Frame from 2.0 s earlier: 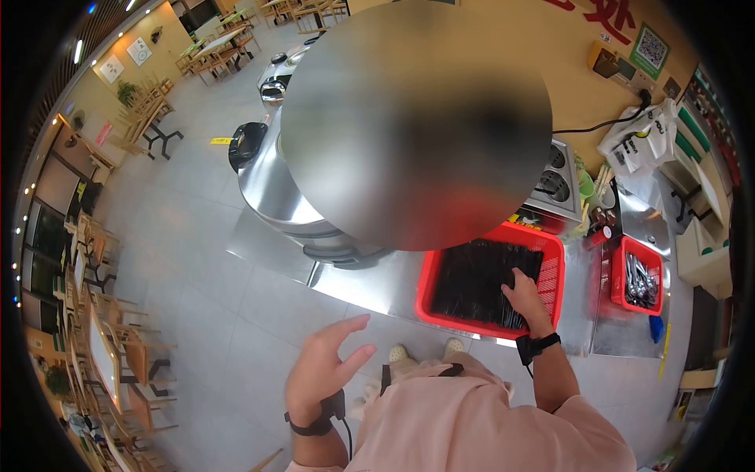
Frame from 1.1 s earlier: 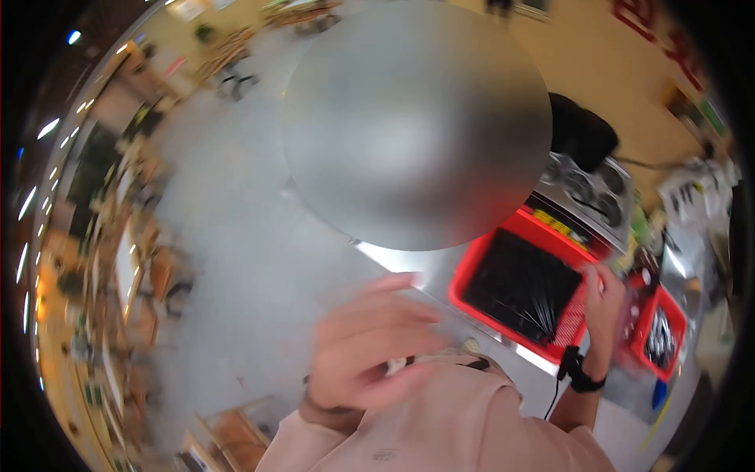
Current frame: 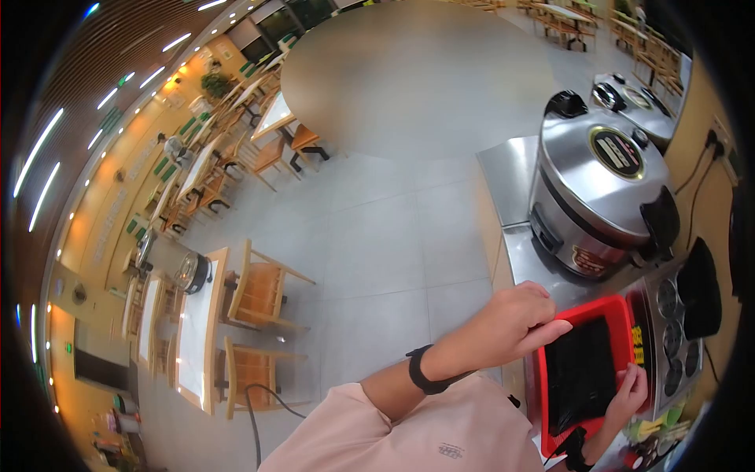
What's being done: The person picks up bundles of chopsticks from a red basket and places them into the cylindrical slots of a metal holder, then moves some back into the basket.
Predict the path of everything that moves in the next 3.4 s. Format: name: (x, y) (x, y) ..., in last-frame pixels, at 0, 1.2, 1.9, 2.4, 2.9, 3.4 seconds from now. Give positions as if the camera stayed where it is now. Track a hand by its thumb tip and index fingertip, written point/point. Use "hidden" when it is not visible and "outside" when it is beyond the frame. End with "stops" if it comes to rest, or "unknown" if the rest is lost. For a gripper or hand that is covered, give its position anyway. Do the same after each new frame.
left hand: (564, 327)/(537, 328) (480, 273)/(453, 294) (517, 298)/(491, 313) (591, 292)/(576, 296) (629, 244)/(624, 251) (636, 297)/(631, 300)
right hand: (634, 368)/(628, 366) (601, 295)/(585, 310) (617, 322)/(609, 315) (639, 376)/(635, 368) (626, 362)/(623, 362) (594, 400)/(587, 401)

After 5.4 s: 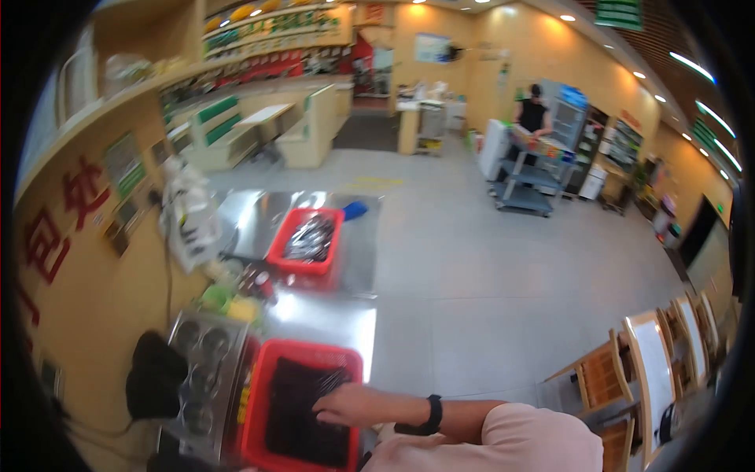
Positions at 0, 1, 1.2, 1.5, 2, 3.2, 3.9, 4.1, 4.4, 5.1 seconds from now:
single black chopstick: (215, 375) (215, 375) (215, 375) (215, 375) (215, 375) (208, 357) (271, 388) hidden hidden hidden
right hand: (318, 420)/(324, 415) (274, 408)/(279, 411) (278, 406)/(281, 408) (281, 401)/(287, 402) (279, 401)/(283, 401) (210, 337)/(210, 340) (283, 391)/(285, 385) (326, 407)/(292, 381) (334, 406)/(294, 382) (330, 403)/(324, 397)

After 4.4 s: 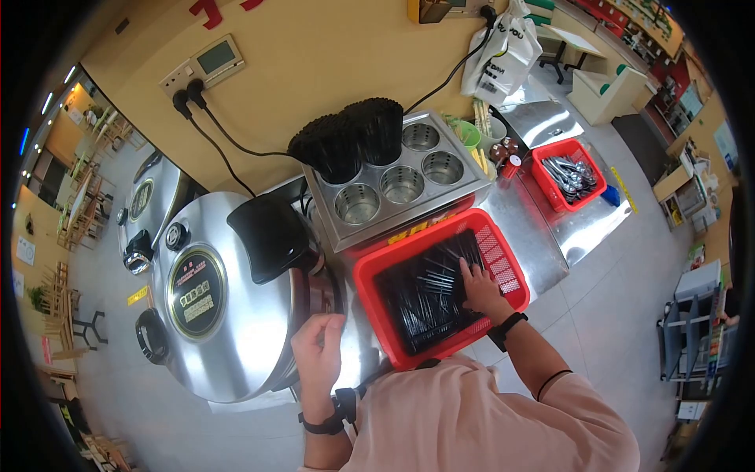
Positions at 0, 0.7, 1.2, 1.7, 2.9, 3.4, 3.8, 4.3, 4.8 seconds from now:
right hand: (465, 310)/(464, 261) (465, 304)/(466, 295) (484, 268)/(488, 258) (468, 326)/(467, 319) (450, 310)/(452, 306) (443, 277)/(442, 265) (443, 278)/(446, 272) (426, 293)/(426, 255) (413, 322)/(424, 284)

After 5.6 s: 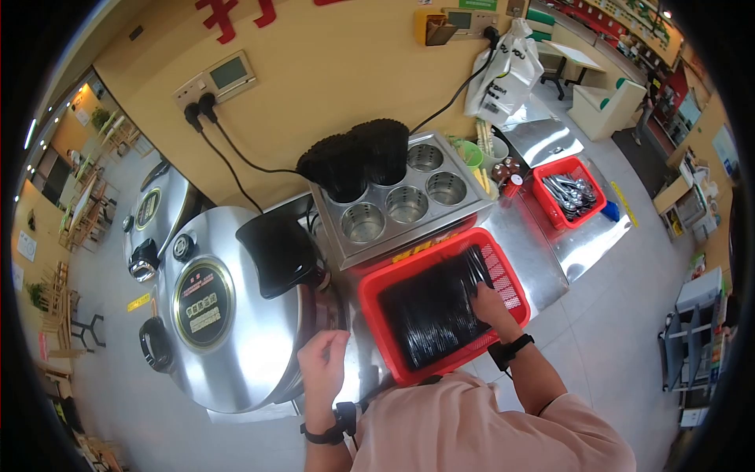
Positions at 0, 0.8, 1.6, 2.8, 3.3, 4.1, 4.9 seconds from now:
left hand: (338, 336)/(344, 336) (347, 332)/(350, 332) (345, 334)/(349, 333) (353, 329)/(355, 329) (357, 328)/(358, 326) (390, 338)/(376, 318) (391, 338)/(378, 320)
right hand: (472, 297)/(476, 291) (493, 297)/(492, 287) (480, 294)/(483, 291) (482, 292)/(484, 274) (469, 302)/(476, 273) (421, 193)/(431, 165) (389, 152)/(398, 146)

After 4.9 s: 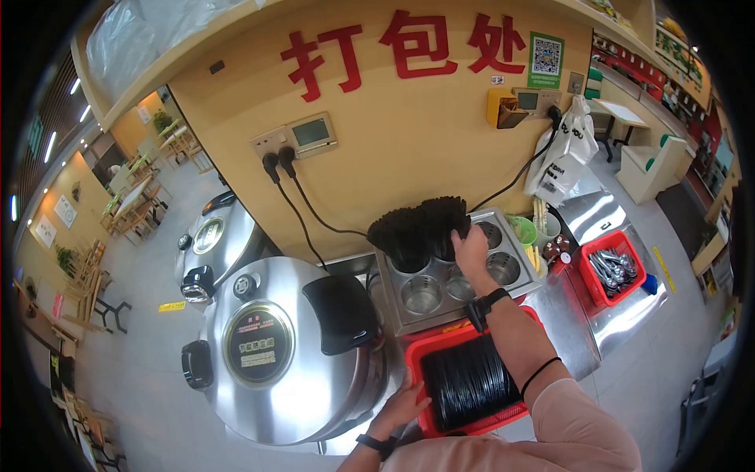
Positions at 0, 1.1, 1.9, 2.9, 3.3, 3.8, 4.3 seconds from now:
bundle of black chopsticks: (461, 227) (527, 334) (510, 358) (515, 359) (517, 354) stops
right hand: (455, 231)/(463, 225) (528, 318)/(526, 327) (491, 358)/(500, 349) (453, 370)/(461, 357) (512, 365)/(523, 355) (514, 363)/(520, 359) (517, 363)/(524, 349)

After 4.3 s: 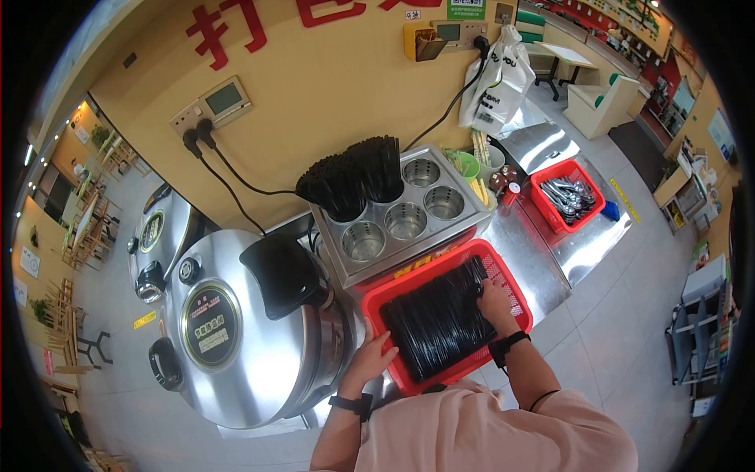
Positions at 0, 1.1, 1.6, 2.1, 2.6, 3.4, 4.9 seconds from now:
bundle of black chopsticks: hidden hidden (372, 170) (385, 150) (479, 196) (470, 292) (475, 284)
right hand: (481, 299)/(486, 284) (387, 207)/(389, 190) (365, 180)/(379, 167) (373, 148)/(379, 145) (485, 172)/(486, 176) (456, 299)/(464, 287) (469, 290)/(481, 274)

